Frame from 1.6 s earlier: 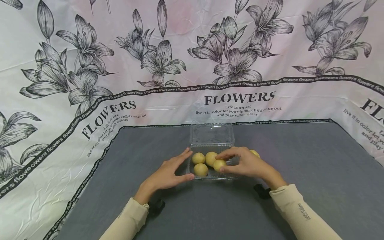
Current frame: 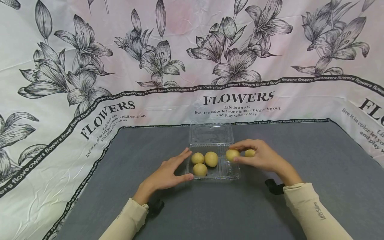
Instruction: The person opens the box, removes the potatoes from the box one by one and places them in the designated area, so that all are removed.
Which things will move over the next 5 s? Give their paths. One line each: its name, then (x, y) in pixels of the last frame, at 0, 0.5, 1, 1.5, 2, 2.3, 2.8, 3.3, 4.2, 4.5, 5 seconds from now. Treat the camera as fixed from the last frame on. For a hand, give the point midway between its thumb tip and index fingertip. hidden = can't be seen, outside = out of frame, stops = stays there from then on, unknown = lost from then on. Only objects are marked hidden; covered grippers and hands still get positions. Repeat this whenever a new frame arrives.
small yellow potato: (232, 155) (239, 151) (246, 147) (254, 144) (262, 145) (264, 150) (265, 155) (265, 157) stops
right hand: (234, 154) (241, 149) (248, 145) (255, 142) (264, 143) (265, 147) (265, 151) (265, 154) (265, 152) (263, 147) (258, 143)

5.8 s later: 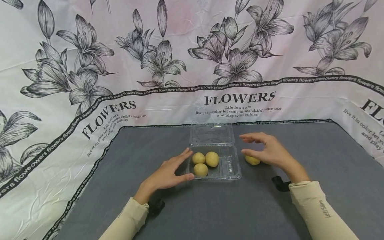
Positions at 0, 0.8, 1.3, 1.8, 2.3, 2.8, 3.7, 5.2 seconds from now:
right hand: (243, 143) (222, 153) (216, 156) (214, 158) (213, 160) stops

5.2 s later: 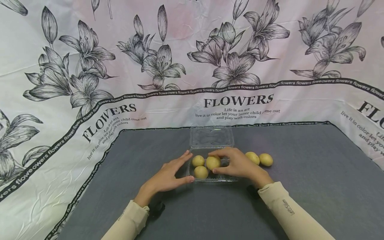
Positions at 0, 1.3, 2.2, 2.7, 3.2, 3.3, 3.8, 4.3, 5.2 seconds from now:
yellow potato: (212, 163) (220, 159) (235, 151) (253, 145) (267, 144) (269, 144) (277, 148) (281, 155) (280, 159)
right hand: (213, 162) (221, 159) (236, 152) (252, 144) (266, 142) (268, 142) (277, 146) (280, 153) (278, 157)

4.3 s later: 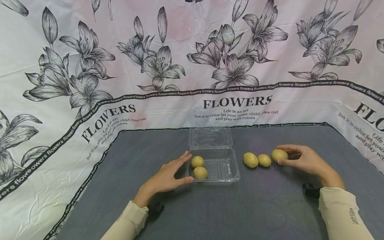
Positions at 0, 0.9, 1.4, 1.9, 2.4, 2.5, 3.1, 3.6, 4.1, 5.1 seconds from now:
right hand: (279, 154) (277, 158) (277, 157) (275, 152) (267, 146) (265, 145) (246, 147) (233, 154) (219, 161) (204, 169)

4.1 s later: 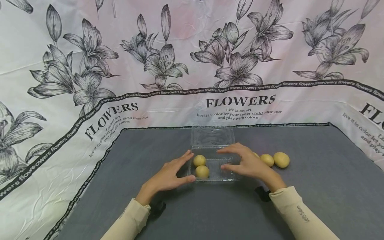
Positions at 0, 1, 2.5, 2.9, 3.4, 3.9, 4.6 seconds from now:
yellow potato: (202, 172) (202, 172) (201, 170) (201, 170) (202, 170) (205, 168) (211, 166)
right hand: (221, 160) (207, 168) (202, 170) (202, 170) (203, 169) (205, 167) (211, 166)

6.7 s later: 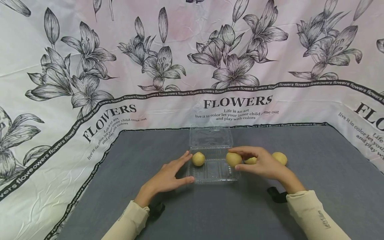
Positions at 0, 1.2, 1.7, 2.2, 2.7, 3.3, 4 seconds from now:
yellow potato: (233, 159) (257, 165) (259, 171) (258, 173) stops
right hand: (235, 159) (257, 164) (260, 169) stops

